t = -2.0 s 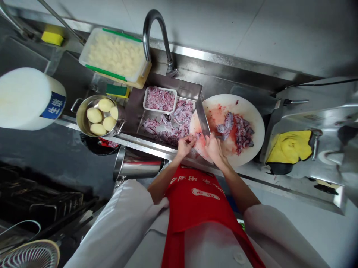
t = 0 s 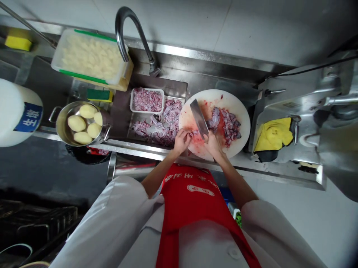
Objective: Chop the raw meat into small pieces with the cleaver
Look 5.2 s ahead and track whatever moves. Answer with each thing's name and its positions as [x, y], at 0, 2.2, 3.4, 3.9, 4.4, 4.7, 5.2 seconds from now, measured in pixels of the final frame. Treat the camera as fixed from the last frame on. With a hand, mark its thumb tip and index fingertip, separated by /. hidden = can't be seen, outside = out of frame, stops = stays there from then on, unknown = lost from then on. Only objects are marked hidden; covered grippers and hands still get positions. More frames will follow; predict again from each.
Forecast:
steel cleaver: [199, 118] [239, 148] [223, 92] [209, 115] [216, 129] [218, 130] [208, 146]
raw meat chunk: [214, 119] [214, 125] [198, 128] [199, 128] [192, 129] [197, 128] [199, 128]
left hand: [189, 134]/[192, 133] [210, 115]/[213, 116] [191, 134]/[188, 130] [194, 131]/[194, 127] [181, 121]/[181, 122] [188, 134]/[190, 129] [195, 131]/[191, 129]
right hand: [205, 136]/[207, 135] [235, 166]/[233, 166] [221, 123]/[222, 121] [214, 132]/[215, 131] [220, 145]/[221, 145] [222, 146]/[223, 145] [216, 163]/[216, 163]

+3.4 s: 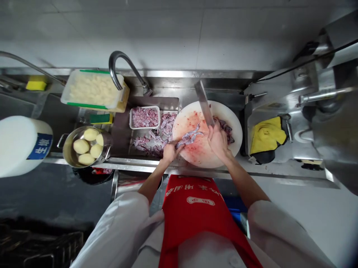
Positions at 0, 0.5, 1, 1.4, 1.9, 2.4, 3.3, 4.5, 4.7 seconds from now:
steel cleaver: [205, 104] [199, 125] [208, 137] [209, 138] [202, 155] [199, 153] [194, 153] [217, 149] [194, 152]
raw meat chunk: [188, 138] [190, 138] [184, 140] [188, 139] [190, 138] [181, 141] hidden hidden hidden
handful of raw meat pieces: hidden hidden hidden hidden hidden hidden hidden [193, 131] [168, 116]
left hand: [184, 145]/[181, 141] [187, 142]/[186, 137] [173, 134]/[174, 135] [182, 145]/[183, 140] [188, 142]/[184, 140] [178, 145]/[176, 148] unknown
right hand: [208, 131]/[210, 130] [206, 140]/[207, 139] [214, 152]/[216, 151] [216, 153]/[217, 152] [212, 171]/[213, 171] [209, 171]/[210, 171] [205, 168]/[206, 169] [222, 166]/[222, 166] [204, 166]/[203, 165]

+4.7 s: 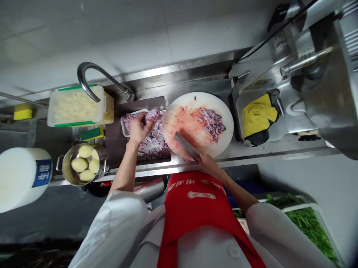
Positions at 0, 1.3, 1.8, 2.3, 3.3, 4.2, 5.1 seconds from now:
steel cleaver: [187, 147] [190, 107] [185, 120] [185, 120] [200, 123] [183, 114] [183, 122]
left hand: [154, 119]/[151, 115] [184, 140]/[182, 137] [186, 139]/[187, 135] [187, 141]/[186, 134] [167, 141]/[164, 143] [176, 144]/[174, 139] [180, 142]/[182, 139]
right hand: [199, 158]/[199, 158] [194, 130]/[197, 129] [193, 134]/[195, 132] [191, 134]/[193, 134] [208, 137]/[208, 135] [191, 132]/[193, 132] [192, 138]/[193, 137]

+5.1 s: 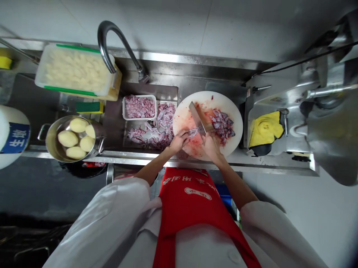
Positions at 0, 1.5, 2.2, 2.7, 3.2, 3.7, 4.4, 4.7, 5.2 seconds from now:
steel cleaver: [197, 119] [232, 129] [210, 137] [213, 139] [206, 129] [202, 126] [198, 123] [203, 123] [202, 129]
long raw meat strip: [189, 135] [182, 137] [182, 137] [197, 134] [194, 136] [193, 139] stops
left hand: [188, 138]/[191, 136] [210, 135]/[210, 131] unknown
right hand: [203, 137]/[203, 136] [230, 145]/[229, 144] [214, 154]/[214, 156] [216, 155]/[216, 155] [213, 148]/[213, 147] [210, 142]/[210, 142] [206, 139]/[206, 139] [210, 137]/[211, 136] [210, 143]/[210, 143]

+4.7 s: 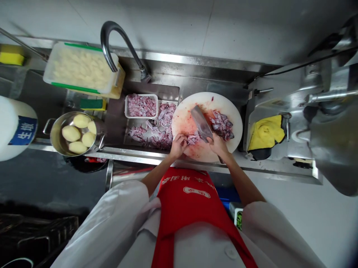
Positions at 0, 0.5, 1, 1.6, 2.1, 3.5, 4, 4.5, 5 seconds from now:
steel cleaver: [202, 124] [201, 130] [192, 126] [222, 135] [218, 131] [197, 125] [233, 120] [237, 139] [208, 140]
long raw meat strip: [192, 139] [191, 140] [190, 140] [197, 136] [191, 137] [183, 137] [180, 137] stops
left hand: [186, 140]/[188, 140] [184, 141]/[185, 141] [184, 141]/[185, 140] [193, 138]/[197, 134] [196, 140]/[195, 138] [193, 138]/[195, 136] [211, 146]/[208, 135] [202, 135]/[201, 136] [144, 91]/[142, 91]
right hand: [208, 138]/[209, 137] [208, 145]/[209, 144] [198, 143]/[199, 141] [223, 153]/[223, 152] [220, 150]/[220, 150] [200, 144]/[200, 143] [228, 140]/[228, 137] [230, 155]/[230, 154] [210, 158]/[210, 159]

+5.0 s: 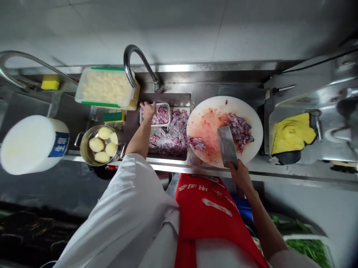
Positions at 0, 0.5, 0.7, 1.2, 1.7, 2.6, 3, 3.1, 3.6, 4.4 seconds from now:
steel cleaver: [227, 146] [227, 148] [235, 148] [236, 142] [221, 138] [225, 140] [213, 141] [214, 138] [213, 138] [257, 151]
long raw meat strip: [196, 143] [201, 145] [213, 136] [210, 146] [209, 148] [212, 152] [211, 151] [210, 152] [207, 151] [214, 152]
left hand: [160, 102]/[158, 102] [207, 143]/[204, 144] [223, 137]/[220, 137] [206, 149]/[204, 147] [201, 148]/[200, 149] [209, 154]/[209, 153] [208, 156]/[207, 154] [204, 155]/[203, 154] [207, 157]/[209, 156] [218, 157]/[221, 152]
right hand: [230, 165]/[231, 166] [231, 164]/[231, 165] [238, 164]/[238, 165] [243, 161]/[242, 160] [231, 155]/[230, 152] [233, 156]/[233, 155] [224, 157]/[224, 156] [225, 155]/[225, 153] [223, 154]/[223, 153] [255, 169]/[253, 170]

